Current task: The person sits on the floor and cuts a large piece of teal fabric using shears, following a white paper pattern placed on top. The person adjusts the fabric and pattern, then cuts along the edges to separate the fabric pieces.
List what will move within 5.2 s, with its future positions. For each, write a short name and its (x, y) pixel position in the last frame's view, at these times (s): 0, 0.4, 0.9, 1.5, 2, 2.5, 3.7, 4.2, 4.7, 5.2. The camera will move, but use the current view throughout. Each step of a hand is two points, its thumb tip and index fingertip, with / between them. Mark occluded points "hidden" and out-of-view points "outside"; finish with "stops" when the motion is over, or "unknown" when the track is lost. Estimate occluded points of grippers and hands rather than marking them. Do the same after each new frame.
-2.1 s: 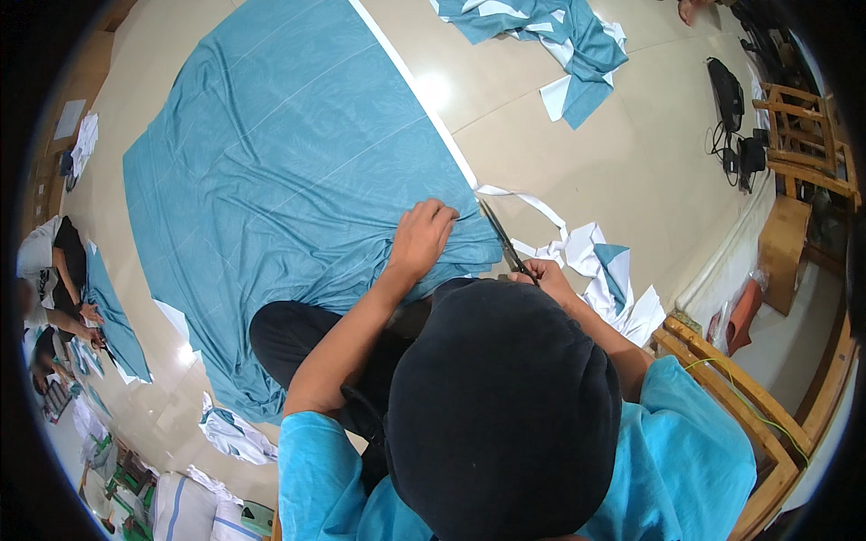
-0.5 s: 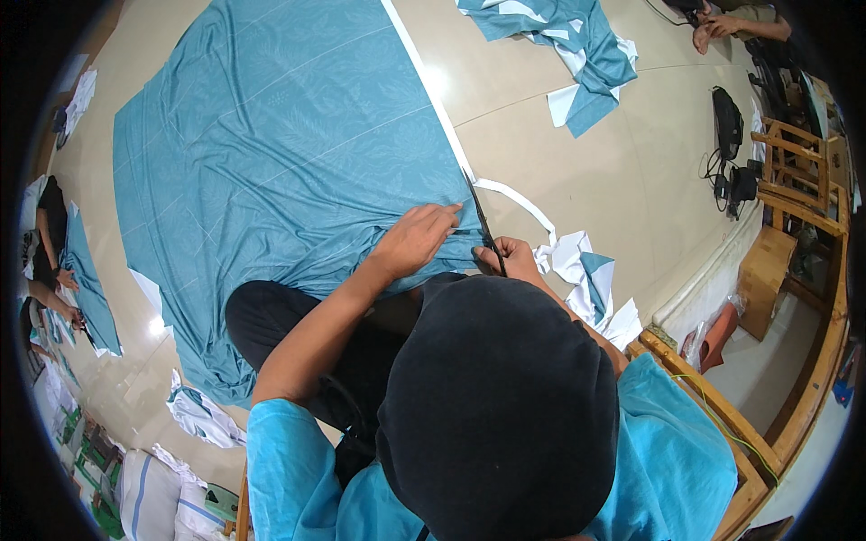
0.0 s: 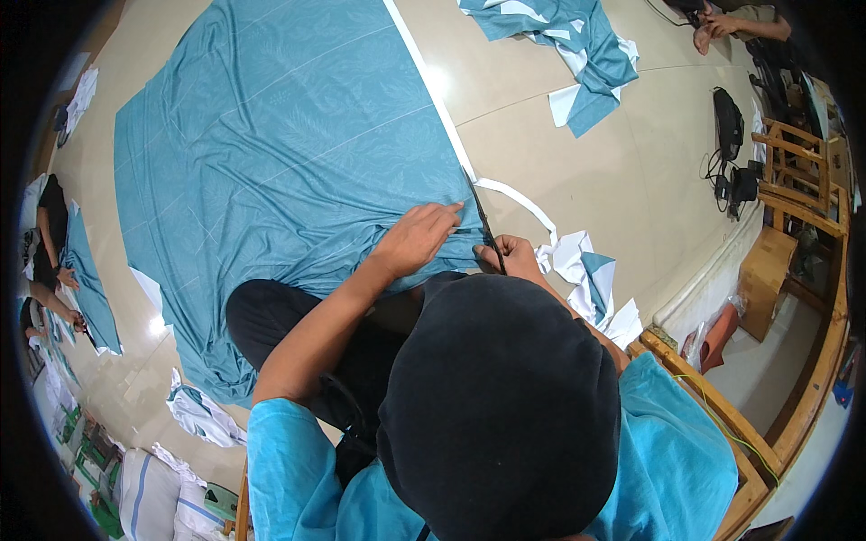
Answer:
black fabric shears: (483, 219) (484, 218) (483, 218) (481, 211) (479, 205) (479, 206) (476, 195) (476, 194) (469, 181) (470, 180)
right hand: (477, 249)/(490, 261) (479, 250)/(493, 262) (480, 251)/(497, 264) (475, 241)/(493, 252) (473, 236)/(489, 247) (475, 238)/(490, 247) (469, 227)/(479, 229) (470, 229)/(481, 231) (466, 207)/(477, 218) (464, 206)/(473, 214)

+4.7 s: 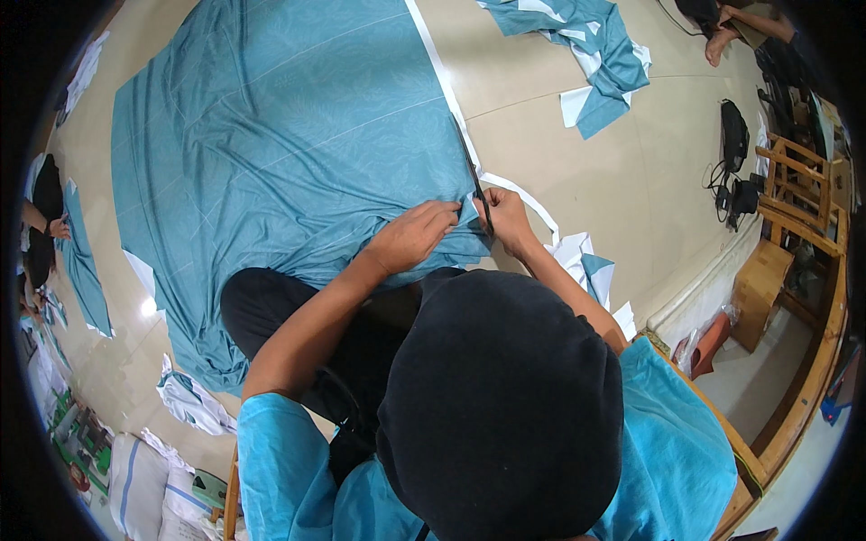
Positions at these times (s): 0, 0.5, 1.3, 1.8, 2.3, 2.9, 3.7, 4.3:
black fabric shears: (474, 176) (474, 175) (469, 161) (469, 162) (467, 152) (464, 149) stops
right hand: (469, 202)/(480, 213) (467, 200)/(475, 209) (462, 186)/(475, 199) (460, 185)/(472, 196) (458, 175)/(471, 187) (450, 170)/(465, 181) stops

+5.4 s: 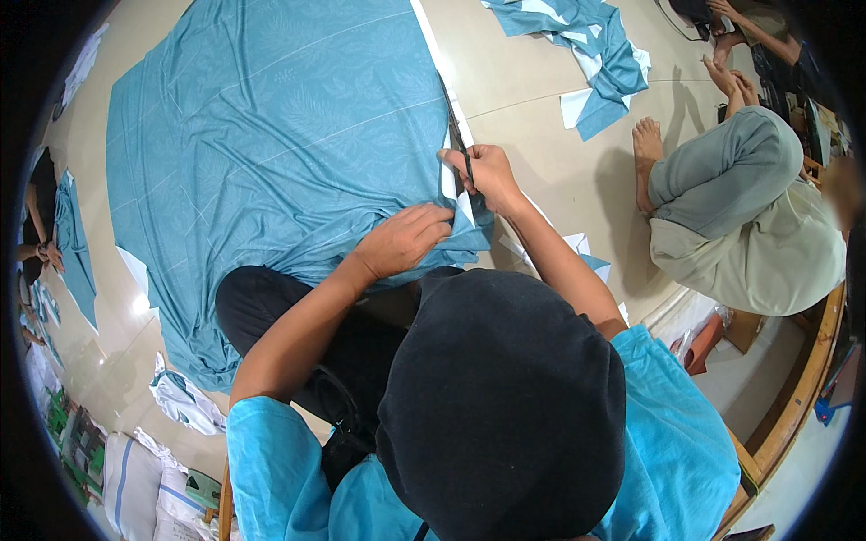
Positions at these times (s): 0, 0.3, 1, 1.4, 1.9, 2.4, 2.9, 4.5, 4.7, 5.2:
black fabric shears: (460, 138) (457, 131) (457, 131) (456, 124) (455, 120) (451, 113) (451, 110) (442, 90) (442, 91) (441, 78)
right hand: (442, 154)/(460, 166) (439, 145)/(456, 158) (441, 147)/(457, 157) (438, 137)/(455, 153) (435, 134)/(453, 146) (432, 126)/(450, 141) (431, 123)/(450, 133) (421, 102)/(442, 114) (421, 103)/(443, 113) (418, 88)/(437, 100)

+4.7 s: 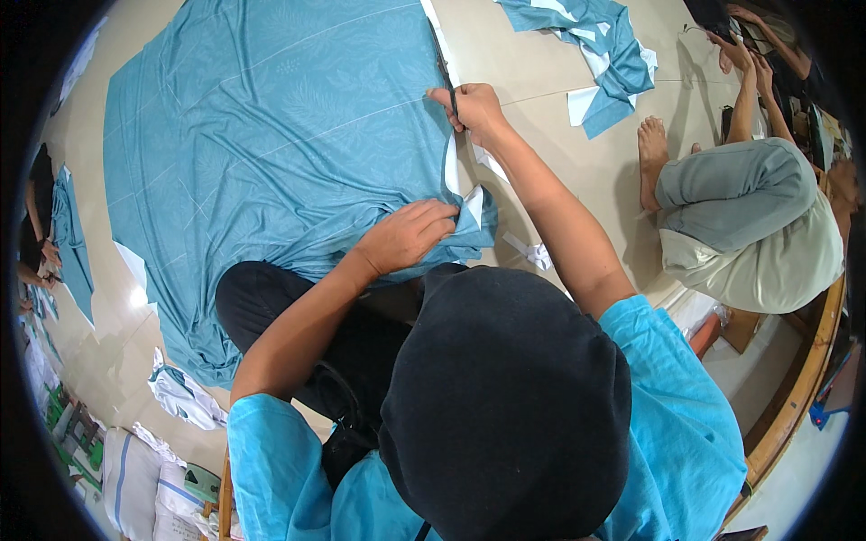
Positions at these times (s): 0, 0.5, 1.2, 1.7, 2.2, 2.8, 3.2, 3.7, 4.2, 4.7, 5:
black fabric shears: (448, 81) (447, 68) (446, 67) (443, 60) (443, 56) (442, 55) (440, 49) (438, 49) (444, 59) (413, 133) (446, 206)
left hand: (444, 237)/(449, 226) (443, 234)/(448, 223) (444, 234)/(448, 223) (441, 234)/(447, 222) (443, 234)/(447, 222) (444, 234)/(448, 222) (443, 234)/(448, 222) (442, 234)/(447, 223) (434, 213)/(435, 197) (279, 165)/(272, 158) (321, 234)/(318, 233)
right hand: (426, 93)/(448, 103) (423, 78)/(442, 90) (421, 78)/(443, 90) (420, 70)/(443, 85) (421, 65)/(442, 80) (421, 66)/(442, 79) (417, 58)/(438, 71) (417, 59)/(438, 73) (421, 69)/(440, 85) (440, 166)/(445, 154) (463, 238)/(472, 228)

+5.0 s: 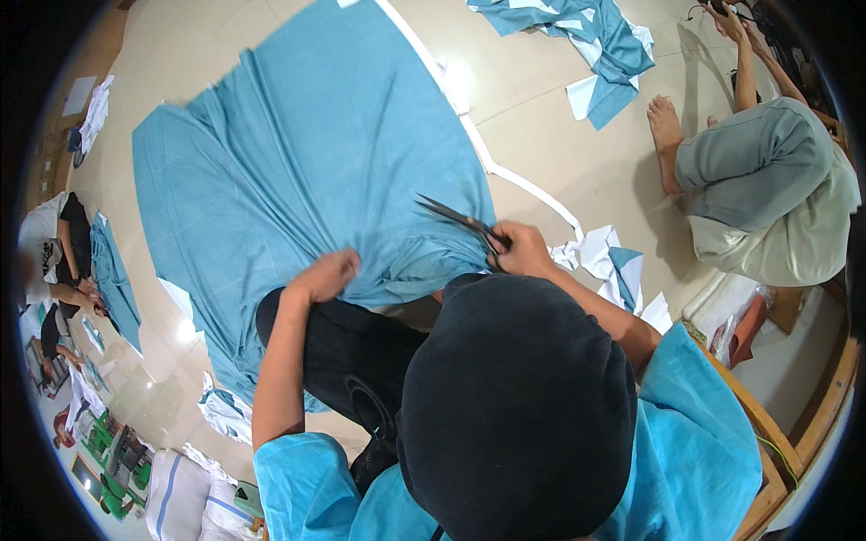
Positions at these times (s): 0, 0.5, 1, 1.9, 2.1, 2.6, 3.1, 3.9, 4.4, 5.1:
black fabric shears: (470, 223) (362, 67) (420, 106) (505, 177) (521, 170) (559, 135) (492, 201) (480, 194) (477, 189) (476, 186)
left hand: (353, 262)/(350, 261) (279, 161)/(266, 144) (237, 208)/(213, 202) (275, 159)/(247, 133) (350, 181)/(320, 142) (415, 228)/(397, 183) (448, 194)/(441, 182) (442, 186)/(440, 176) stops
right hand: (490, 252)/(497, 241) (383, 107)/(391, 91) (377, 0)/outside (523, 200)/(528, 187) (534, 204)/(539, 187) (557, 172)/(565, 162) (486, 225)/(507, 241) (473, 215)/(496, 231) (467, 208)/(490, 223) (466, 205)/(489, 220)

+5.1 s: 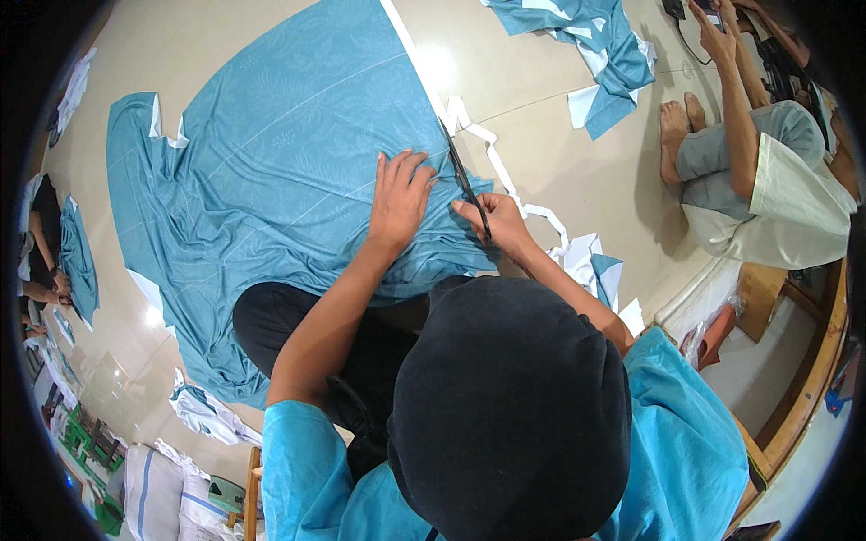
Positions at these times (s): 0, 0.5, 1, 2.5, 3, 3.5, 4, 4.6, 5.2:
black fabric shears: (465, 185) (465, 184) (465, 183) (458, 166) (457, 162) (456, 161) (451, 148) (451, 149) (447, 136)
right hand: (455, 205)/(476, 220) (455, 204)/(478, 219) (456, 206)/(479, 222) (447, 190)/(469, 204) (447, 187)/(467, 202) (446, 188)/(468, 200) (443, 170)/(463, 187) (442, 173)/(458, 184) (433, 153)/(452, 170)

